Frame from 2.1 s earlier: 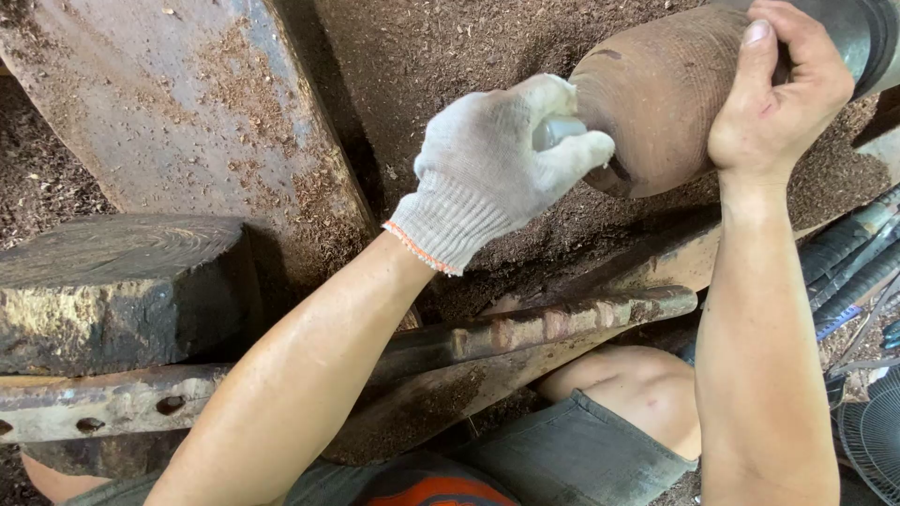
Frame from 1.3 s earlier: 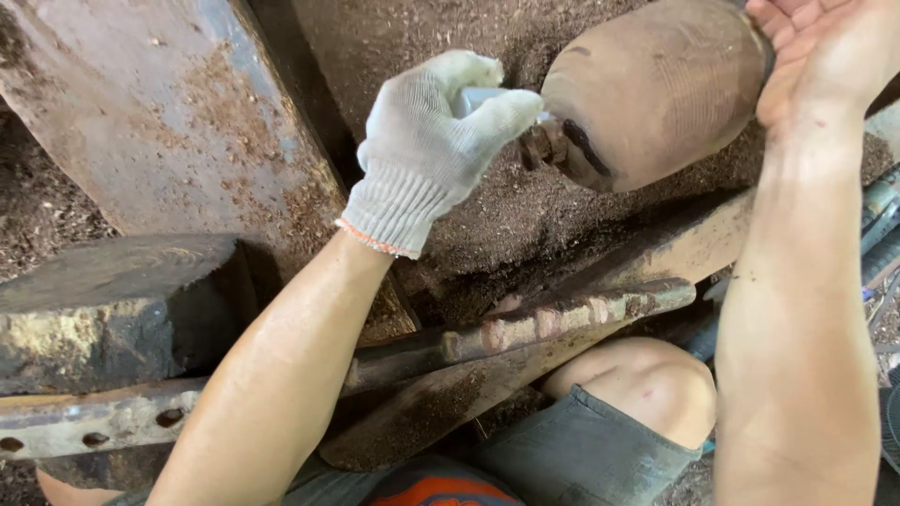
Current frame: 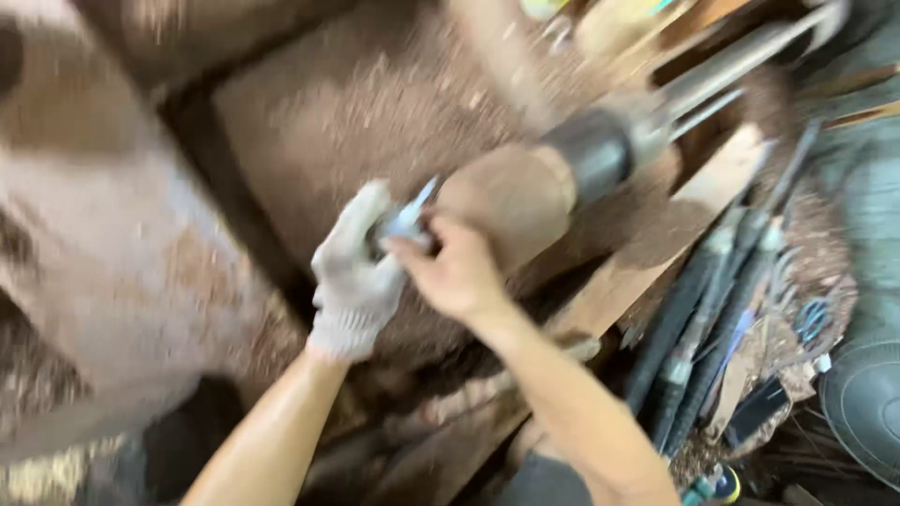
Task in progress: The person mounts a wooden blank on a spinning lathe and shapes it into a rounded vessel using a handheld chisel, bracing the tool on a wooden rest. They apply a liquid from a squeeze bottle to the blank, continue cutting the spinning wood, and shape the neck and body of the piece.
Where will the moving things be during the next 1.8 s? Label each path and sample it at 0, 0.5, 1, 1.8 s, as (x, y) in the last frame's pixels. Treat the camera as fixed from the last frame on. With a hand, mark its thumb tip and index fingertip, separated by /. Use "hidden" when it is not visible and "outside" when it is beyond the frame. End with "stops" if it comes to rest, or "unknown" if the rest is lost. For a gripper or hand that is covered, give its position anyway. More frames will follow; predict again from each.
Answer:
rounded wooden blank: (503, 205) (503, 205) (502, 228) (509, 263)
small squeeze bottle with thin nozzle: (406, 222) (714, 17) (663, 33) (663, 33)
left hand: (411, 235)/(375, 186) (441, 291)/(376, 199) (470, 301)/(426, 211) (507, 325)/(476, 234)
right hand: (400, 244)/(415, 218) (686, 27)/(705, 21) outside (696, 459)/(707, 419)

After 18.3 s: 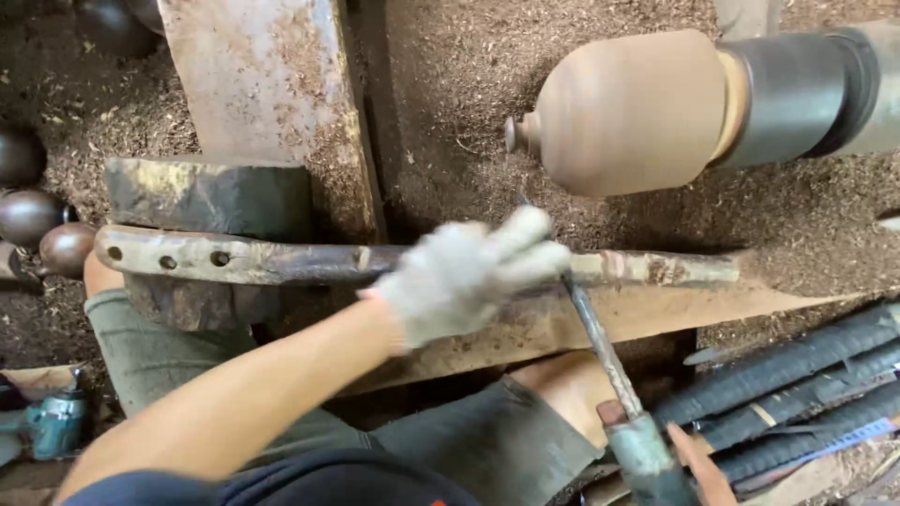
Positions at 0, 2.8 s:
wooden tool rest bar with holes: (394, 261) (397, 284)
left hand: (507, 273)/(572, 255) (561, 279)/(565, 260)
right hand: (673, 464)/(669, 427) (649, 488)/(624, 484)

